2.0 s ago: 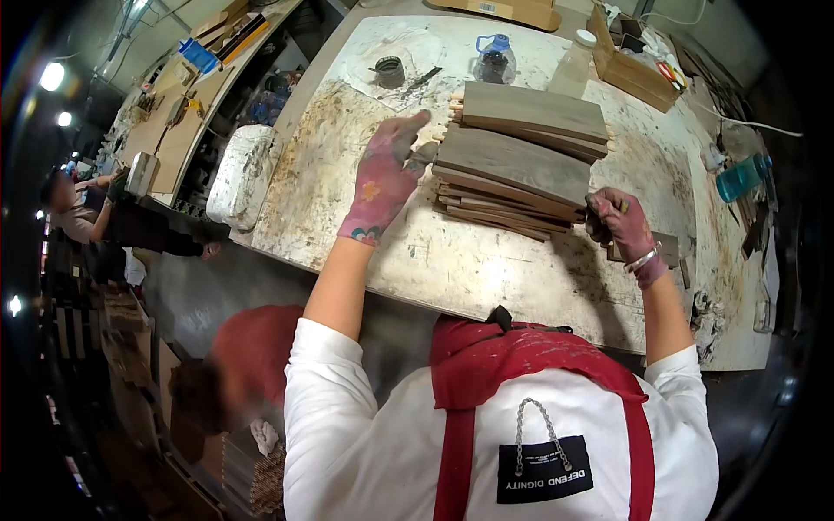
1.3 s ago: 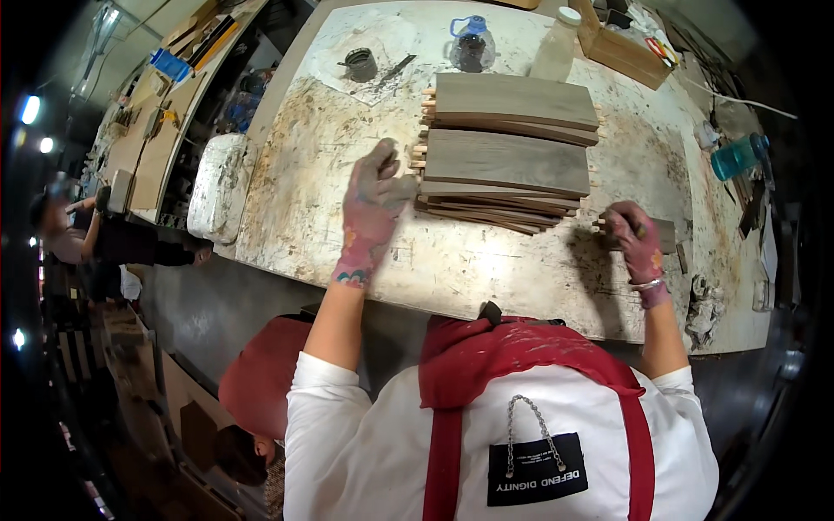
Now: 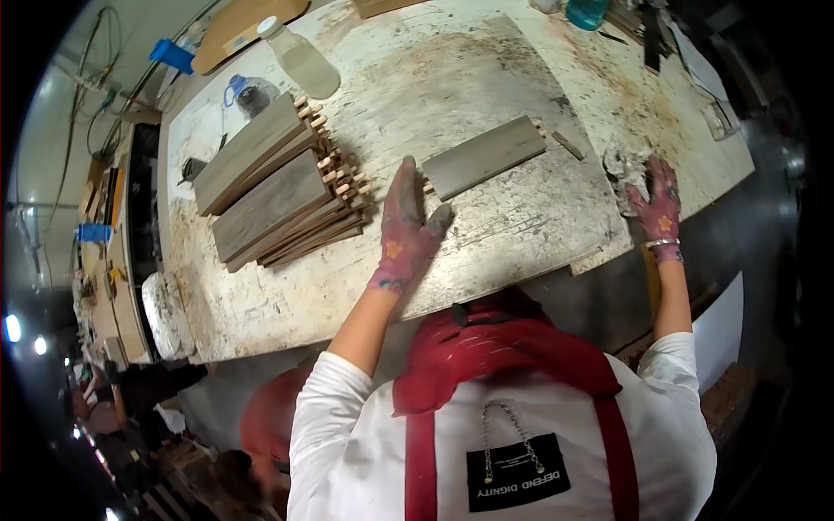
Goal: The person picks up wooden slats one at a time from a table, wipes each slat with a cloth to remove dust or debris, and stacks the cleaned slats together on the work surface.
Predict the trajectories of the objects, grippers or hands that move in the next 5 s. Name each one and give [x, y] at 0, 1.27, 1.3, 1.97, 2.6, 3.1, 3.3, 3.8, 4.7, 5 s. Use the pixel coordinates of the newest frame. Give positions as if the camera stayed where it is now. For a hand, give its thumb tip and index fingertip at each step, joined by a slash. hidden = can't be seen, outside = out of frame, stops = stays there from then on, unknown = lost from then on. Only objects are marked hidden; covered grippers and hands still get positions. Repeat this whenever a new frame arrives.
grey wooden slat with dowels: [483, 158] [461, 173] [460, 175] [437, 233] [425, 256] [398, 270] [379, 261] [382, 252] [363, 258] [357, 274]
small grey sanding block: [567, 145] [567, 145] [567, 145] [558, 138] [515, 186] [480, 199] [451, 193] [373, 227] [404, 217] [397, 239]
left hand: [447, 210]/[410, 165] [438, 220]/[398, 175] [438, 220]/[398, 174] [413, 278]/[370, 245] [414, 281]/[392, 242] [458, 264]/[427, 227] [428, 254]/[417, 224] [378, 260]/[374, 236] [319, 259]/[308, 246] [324, 264]/[312, 261]
right hand: [633, 187]/[653, 158] [588, 132]/[585, 105] [587, 134]/[587, 106] [568, 152]/[558, 132] [535, 180]/[509, 193] [498, 209]/[474, 205] [472, 196]/[448, 205] [390, 233]/[370, 247] [410, 216]/[391, 228] [397, 243]/[382, 248]

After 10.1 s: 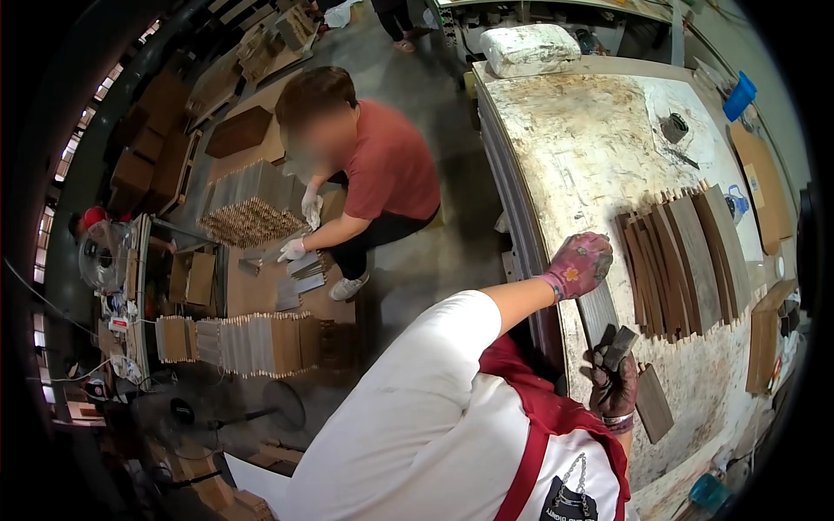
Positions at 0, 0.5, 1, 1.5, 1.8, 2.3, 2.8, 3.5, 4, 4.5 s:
grey wooden slat with dowels: [597, 311] [596, 312] [574, 296] [587, 306] [594, 309] stops
small grey sanding block: [619, 348] [617, 348] [595, 335] [609, 347] stops
left hand: [605, 266]/[603, 265] [597, 272]/[605, 255] [581, 254]/[587, 252] [590, 267]/[599, 259] [596, 269]/[604, 264] [599, 269]/[606, 261] [601, 267]/[603, 262] [595, 272]/[602, 262] [600, 266]/[605, 259] [599, 261]/[604, 260]
right hand: [628, 361]/[616, 341] [628, 363]/[613, 343] [607, 348]/[594, 332] [622, 362]/[608, 339] [628, 364]/[613, 344] [627, 362]/[613, 344] [626, 362]/[613, 342] [627, 361]/[612, 341] [620, 360]/[606, 347] [621, 360]/[607, 346]

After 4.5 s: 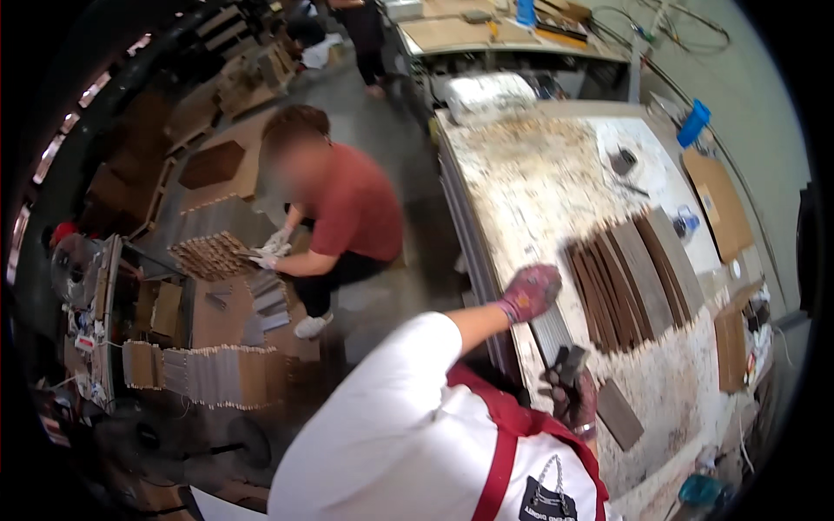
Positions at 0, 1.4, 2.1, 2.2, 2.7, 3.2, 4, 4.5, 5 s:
small grey sanding block: [571, 365] hidden hidden hidden [569, 365] [570, 366] [598, 368] [560, 349] [644, 207]
left hand: [550, 290]/[555, 289] [547, 296]/[556, 288] [549, 298]/[557, 289] [549, 299]/[556, 290] [548, 300]/[558, 286] [550, 302]/[555, 293] [560, 303]/[564, 297] [530, 225]/[538, 216] [575, 135]/[580, 139]
right hand: [577, 377]/[563, 366] [561, 393]/[565, 374] [569, 381]/[567, 363] [565, 383]/[567, 362] [573, 376]/[562, 366] [578, 372]/[564, 365] [607, 384]/[595, 371] [574, 364]/[565, 342] [651, 225]/[646, 213]

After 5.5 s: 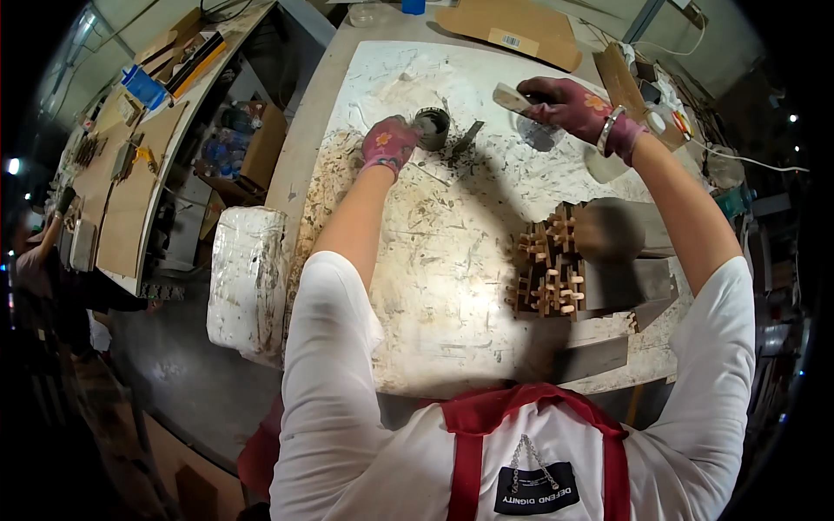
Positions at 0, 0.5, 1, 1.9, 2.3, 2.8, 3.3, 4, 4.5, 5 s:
small grey sanding block: [513, 100] [479, 107] [446, 106] [461, 105] [461, 108] [427, 108] [461, 106] [464, 110] [750, 311] [673, 339]
thin metal scraper blade: [422, 125] [422, 119] [404, 110] [421, 109] [428, 112] [404, 123] [403, 114] [433, 114] [426, 130] [426, 130]
left hand: [417, 130]/[400, 133] [415, 125]/[412, 123] [381, 115]/[390, 116] [409, 128]/[421, 130] [415, 133]/[424, 129] [397, 130]/[398, 128] [384, 133]/[394, 129] [413, 138]/[417, 132] [387, 132]/[380, 131] [536, 378]/[536, 372]
right hand: [526, 111]/[517, 94] [493, 114]/[484, 95] [459, 110]/[446, 93] [477, 102]/[460, 108] [479, 107]/[460, 110] [452, 117]/[431, 97] [468, 106]/[465, 105] [476, 103]/[465, 111] [759, 330]/[747, 306] [680, 353]/[676, 344]

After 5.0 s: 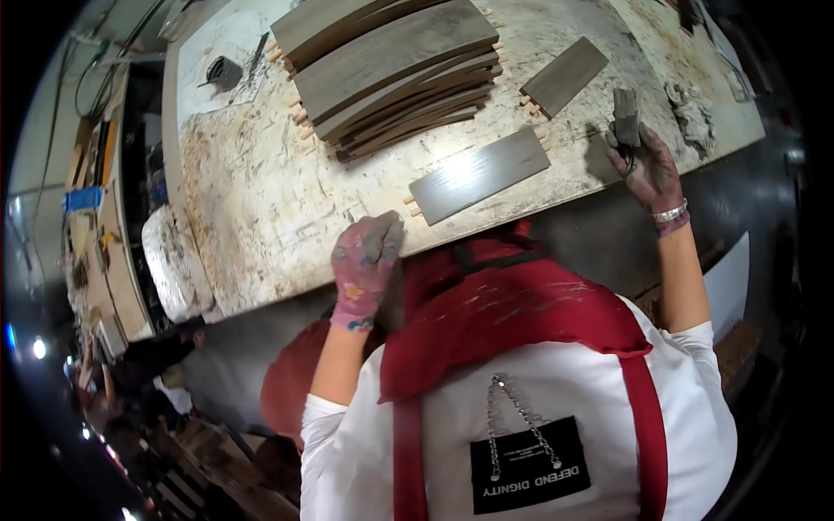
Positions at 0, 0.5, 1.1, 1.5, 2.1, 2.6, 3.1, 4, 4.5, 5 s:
grey wooden slat with dowels: [478, 176] [491, 170] [485, 178] [485, 179] [472, 184] [470, 180] [454, 192] [471, 180] [502, 192] [505, 194]
small grey sanding block: [625, 117] [613, 131] [564, 144] [541, 139] [584, 153] [419, 205] [407, 175] [546, 120] [602, 107] [557, 198]
left hand: [393, 227]/[394, 220] [496, 199]/[474, 148] [483, 219]/[467, 169] [482, 207]/[475, 167] [486, 205]/[493, 173] [524, 207]/[519, 180] [539, 220]/[525, 187] [521, 217]/[513, 179] [501, 202]/[488, 184] [475, 200]/[490, 203]
right hand: [648, 134]/[635, 123] [632, 135]/[604, 135] [582, 147]/[562, 141] [553, 137]/[543, 132] [599, 163]/[587, 143] [456, 220]/[429, 212] [440, 173]/[413, 166] [563, 119]/[556, 101] [623, 114]/[605, 99] [580, 216]/[565, 182]

